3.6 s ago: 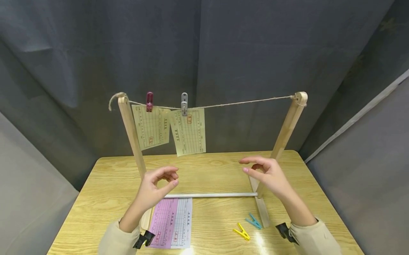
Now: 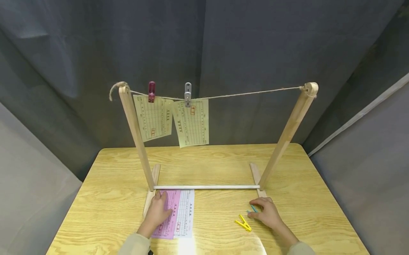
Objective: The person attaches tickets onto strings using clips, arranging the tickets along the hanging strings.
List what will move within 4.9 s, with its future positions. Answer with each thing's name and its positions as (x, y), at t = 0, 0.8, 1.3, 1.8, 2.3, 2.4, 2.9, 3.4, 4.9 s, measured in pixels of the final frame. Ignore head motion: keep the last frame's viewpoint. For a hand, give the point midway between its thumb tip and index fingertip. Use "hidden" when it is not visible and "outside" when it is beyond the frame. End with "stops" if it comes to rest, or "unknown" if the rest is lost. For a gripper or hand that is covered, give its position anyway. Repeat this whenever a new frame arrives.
pink ticket: (167, 217) (169, 220) (171, 221) (170, 222) (171, 223) (171, 223) (171, 221) (173, 217) (183, 198)
blue clip: (255, 210) (254, 209) (254, 209) (254, 208) (255, 208) (256, 208) (255, 206) (252, 203) (250, 196)
left hand: (176, 199) (174, 197) (175, 199) (175, 205) (172, 204) (171, 204) (171, 202) (173, 200) (181, 189)
right hand: (253, 206) (253, 206) (253, 206) (254, 203) (256, 199) (256, 199) (258, 196) (257, 195) (254, 188)

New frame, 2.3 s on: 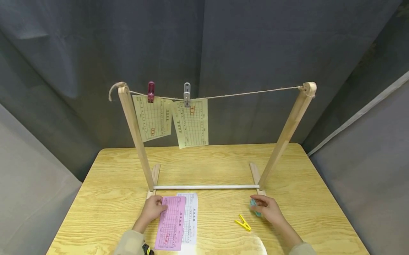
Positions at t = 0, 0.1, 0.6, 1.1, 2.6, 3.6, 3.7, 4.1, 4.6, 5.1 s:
pink ticket: (171, 223) (171, 223) (171, 220) (173, 217) (183, 196) (192, 179) (194, 179) (197, 175) (204, 169) (212, 159)
blue clip: (255, 208) (255, 208) (254, 205) (252, 203) (249, 196) (252, 187) (252, 187) (252, 182) (253, 174) (257, 156)
left hand: (172, 205) (171, 204) (171, 202) (173, 200) (181, 189) (187, 176) (188, 175) (193, 169) (199, 162) (207, 152)
right hand: (256, 199) (256, 199) (257, 196) (256, 194) (253, 188) (254, 181) (254, 180) (254, 176) (256, 167) (261, 153)

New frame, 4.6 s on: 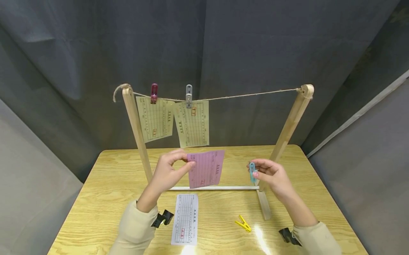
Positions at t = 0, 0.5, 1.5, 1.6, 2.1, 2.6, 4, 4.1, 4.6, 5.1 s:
pink ticket: (205, 169) (213, 159) (224, 140) (225, 137) (225, 129) (228, 125) (224, 124) stops
blue clip: (253, 174) (256, 156) (263, 123) (262, 119) (254, 97) (240, 85) (228, 94) (228, 93) (227, 93) (227, 96)
left hand: (200, 162) (208, 152) (218, 129) (218, 127) (221, 116) (223, 113) stops
right hand: (256, 167) (261, 153) (269, 119) (268, 116) (259, 94) (245, 83) (232, 89) stops

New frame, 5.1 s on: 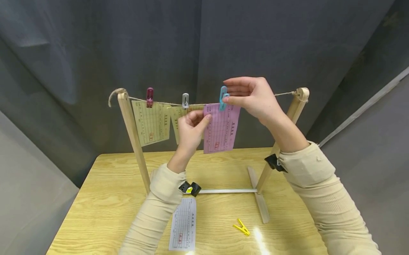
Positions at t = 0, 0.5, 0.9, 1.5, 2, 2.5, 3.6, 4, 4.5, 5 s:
left hand: (216, 116) (216, 116) (214, 118) (207, 128) (197, 145) (191, 161) (180, 185) (181, 190) (183, 192) (185, 195)
right hand: (229, 93) (238, 97) (246, 108) (253, 122) (254, 136) (257, 153) (260, 182) (257, 193) (252, 200) (247, 212)

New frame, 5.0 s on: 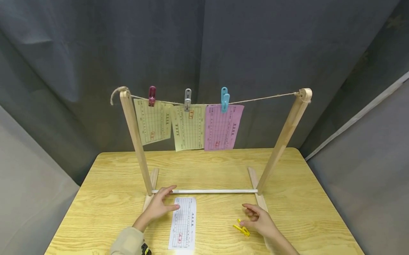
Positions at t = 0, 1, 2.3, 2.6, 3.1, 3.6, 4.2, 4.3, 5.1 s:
white ticket: (183, 223) (183, 223) (185, 227) (185, 227) (185, 225) (188, 220) (189, 217) (189, 217) (193, 214)
yellow clip: (242, 229) (241, 226) (243, 223) (244, 223) (245, 221) (245, 219) (246, 218) (246, 217) (248, 213)
left hand: (185, 194) (184, 198) (185, 206) (183, 207) (181, 208) (182, 205) (183, 201) (183, 201) (187, 199)
right hand: (246, 211) (243, 222) (243, 221) (244, 220) (244, 218) (247, 216) (250, 213) (250, 213) (252, 207)

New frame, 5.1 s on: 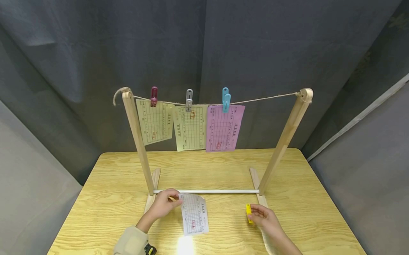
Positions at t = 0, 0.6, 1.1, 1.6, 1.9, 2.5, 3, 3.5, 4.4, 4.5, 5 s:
white ticket: (194, 213) (195, 207) (196, 210) (199, 209) (201, 208) (206, 206) (210, 200) (215, 195) (226, 171) (227, 168) (236, 157)
yellow clip: (249, 213) (251, 208) (251, 202) (251, 201) (251, 200) (254, 193) (258, 184) (263, 175) (277, 146) (278, 143) (278, 129)
left hand: (188, 199) (190, 197) (191, 196) (194, 195) (196, 193) (201, 188) (204, 183) (208, 178) (217, 156) (217, 154) (227, 144)
right hand: (253, 208) (255, 203) (254, 197) (253, 193) (253, 193) (257, 185) (261, 178) (266, 168) (282, 143) (283, 140) (284, 126)

